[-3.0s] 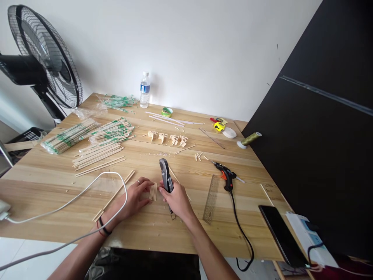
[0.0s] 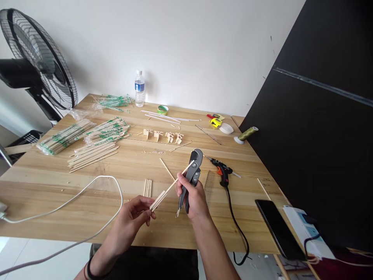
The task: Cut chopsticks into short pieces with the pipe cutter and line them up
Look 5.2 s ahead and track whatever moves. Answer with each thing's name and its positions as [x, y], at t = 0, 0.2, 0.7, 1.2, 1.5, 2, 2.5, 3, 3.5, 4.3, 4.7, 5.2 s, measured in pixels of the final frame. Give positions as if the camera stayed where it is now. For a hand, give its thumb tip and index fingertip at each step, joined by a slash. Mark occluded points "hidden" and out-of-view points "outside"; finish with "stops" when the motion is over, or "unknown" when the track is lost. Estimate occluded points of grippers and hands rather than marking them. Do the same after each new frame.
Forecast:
grey pipe cutter: [192, 174] [190, 175] [186, 174] [187, 179] [165, 195] [161, 192] [165, 184] [160, 194] [153, 192] [150, 189] [171, 183] [182, 182]
wooden chopstick: [173, 186] [172, 185] [169, 184] [161, 169] [172, 180] [165, 179] [164, 173] [157, 172] [149, 170] [135, 168] [151, 176] [168, 191]
short wooden measuring stick: [157, 200] [157, 199] [155, 198] [145, 189] [149, 202] [146, 199] [125, 178] [121, 177] stops
left hand: [156, 209]/[156, 204] [155, 208]/[156, 203] [156, 206]/[154, 205] [144, 195]/[142, 196] [149, 204]/[149, 204] [147, 204]/[144, 205] [123, 184]/[121, 183] [154, 191]/[158, 179] [148, 190]/[151, 181] [134, 181]/[141, 175] [146, 199]/[153, 197] [148, 205]/[159, 203]
right hand: [177, 173]/[179, 179] [175, 174]/[177, 178] [172, 173]/[175, 177] [179, 183]/[177, 179] [172, 198]/[164, 188] [168, 197]/[166, 194] [170, 189]/[172, 189] [161, 196]/[164, 194] [154, 195]/[157, 192] [155, 193]/[157, 189] [159, 188]/[158, 191] [169, 186]/[168, 191]

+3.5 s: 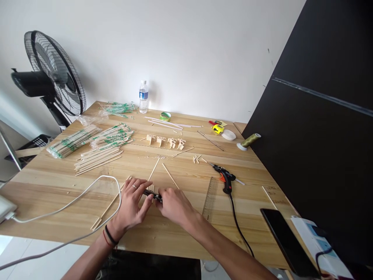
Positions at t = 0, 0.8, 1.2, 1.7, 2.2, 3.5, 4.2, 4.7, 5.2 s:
grey pipe cutter: [156, 197] [153, 194] [173, 188] [185, 188] [191, 195] stops
wooden chopstick: [152, 175] [139, 172] [154, 181] [170, 196] [177, 202] stops
short wooden measuring stick: [126, 181] [126, 181] [126, 181] [126, 181] [126, 181] [126, 181] [126, 181] [124, 182] [144, 197]
short chopstick piece: hidden hidden [136, 185] [136, 185] [140, 186] [147, 193] stops
left hand: [150, 194]/[153, 185] [138, 185]/[144, 179] [148, 203]/[155, 201] [150, 209]/[161, 208] [137, 187]/[137, 191] [142, 199]/[148, 192] [143, 195]/[148, 190] [129, 184]/[130, 175] [142, 201]/[140, 202]
right hand: [156, 200]/[159, 197] [157, 198]/[160, 194] [161, 193]/[160, 196] [171, 191]/[170, 196] [179, 198]/[177, 201] stops

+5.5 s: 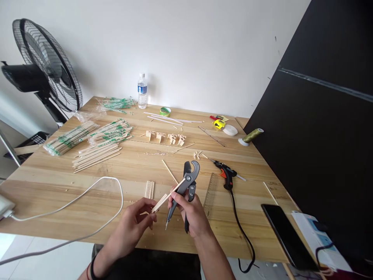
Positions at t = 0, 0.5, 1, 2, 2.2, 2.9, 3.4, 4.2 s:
grey pipe cutter: [187, 185] [188, 186] [190, 196] [166, 201] [165, 199] [166, 184] [159, 194] [155, 193]
wooden chopstick: [170, 194] [170, 197] [170, 206] [166, 194] [165, 192] [160, 182] [152, 185] [147, 179]
short wooden measuring stick: [159, 202] [161, 204] [165, 220] [149, 204] [149, 199] [133, 182] [123, 179] [123, 179]
left hand: [159, 213]/[160, 208] [159, 214]/[163, 209] [161, 230]/[162, 220] [151, 207]/[153, 208] [151, 205]/[151, 206] [133, 187]/[132, 187] [147, 190]/[156, 177] [145, 188]/[153, 181]
right hand: [172, 191]/[172, 193] [171, 191]/[172, 195] [171, 201]/[171, 205] [175, 200]/[168, 193] [176, 194]/[167, 188] [173, 189]/[172, 186] [166, 198]/[165, 197] [160, 197]/[159, 194]

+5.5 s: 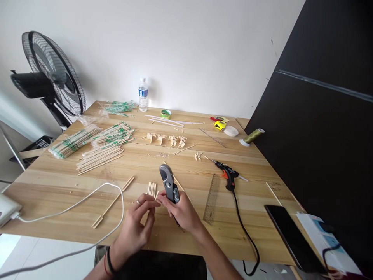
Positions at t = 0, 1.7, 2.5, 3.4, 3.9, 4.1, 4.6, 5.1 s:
grey pipe cutter: [170, 187] hidden [165, 182] [185, 189] [180, 184] [190, 182] [191, 177] [190, 177]
short wooden measuring stick: [128, 183] [128, 183] [128, 183] [128, 183] [128, 183] [125, 179] [149, 202] [158, 205]
wooden chopstick: [100, 165] [100, 165] [100, 165] [121, 165] [160, 191] [169, 193] stops
left hand: [151, 207]/[160, 207] [144, 198]/[150, 182] [142, 197]/[148, 187] [117, 169]/[118, 170] [148, 191]/[148, 191] [130, 180]/[126, 175] [150, 209]/[149, 206] [157, 215]/[161, 210]

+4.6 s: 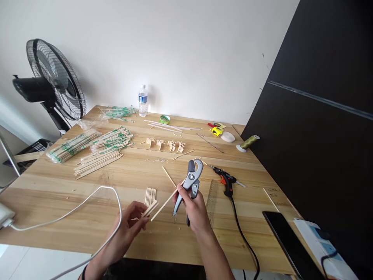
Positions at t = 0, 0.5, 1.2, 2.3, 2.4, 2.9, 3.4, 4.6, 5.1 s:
grey pipe cutter: [190, 183] [189, 183] [188, 184] [164, 204] [162, 202] [166, 194] [164, 200] [156, 201] [150, 194]
short wooden measuring stick: [149, 208] [158, 211] [158, 210] [148, 212] [147, 210] [126, 186] [122, 184] stops
wooden chopstick: [168, 200] [170, 199] [172, 196] [170, 189] [167, 188] [165, 184] [162, 190] [149, 183] [144, 176]
left hand: [149, 215]/[148, 212] [156, 221]/[160, 216] [159, 217]/[157, 220] [151, 214]/[151, 213] [151, 212]/[150, 211] [126, 191]/[124, 192] [149, 207]/[152, 187] [153, 199]/[156, 190] [141, 188]/[147, 184]
right hand: [178, 184]/[177, 190] [176, 184]/[176, 193] [174, 186]/[173, 194] [174, 208]/[168, 203] [172, 208]/[167, 203] [173, 200]/[175, 200] [172, 206]/[174, 205] [161, 204]/[162, 200] [155, 198]/[156, 194]

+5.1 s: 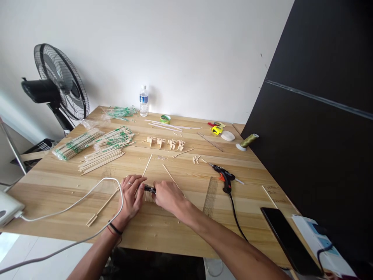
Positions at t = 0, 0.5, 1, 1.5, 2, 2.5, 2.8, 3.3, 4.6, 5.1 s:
grey pipe cutter: [151, 190] [151, 189] [151, 185] [173, 182] [187, 192] [186, 191] [185, 190] [185, 189] [181, 183] [177, 186]
short wooden measuring stick: [124, 181] [124, 181] [124, 181] [124, 181] [124, 181] [124, 181] [124, 181] [124, 181] [124, 182] [151, 204]
wooden chopstick: [145, 173] [146, 172] [128, 164] [160, 185] [174, 197] [173, 197] [173, 197] [174, 193] [169, 190] [162, 196]
short chopstick piece: hidden hidden [140, 198] [140, 198] [140, 198] [146, 192] stops
left hand: [142, 184]/[148, 180] [146, 185]/[149, 179] [134, 177]/[138, 173] [158, 213]/[164, 207] [135, 204]/[143, 189] [144, 198]/[148, 183] [145, 198]/[148, 183] [142, 196]/[148, 190] [125, 185]/[123, 184] [152, 206]/[150, 206]
right hand: [155, 193]/[157, 191] [156, 193]/[158, 190] [161, 190]/[162, 186] [160, 188]/[160, 194] [174, 193]/[173, 198] [173, 193]/[172, 199] [173, 193]/[172, 198] [173, 189]/[172, 195] [171, 182]/[171, 190] [165, 188]/[167, 196]

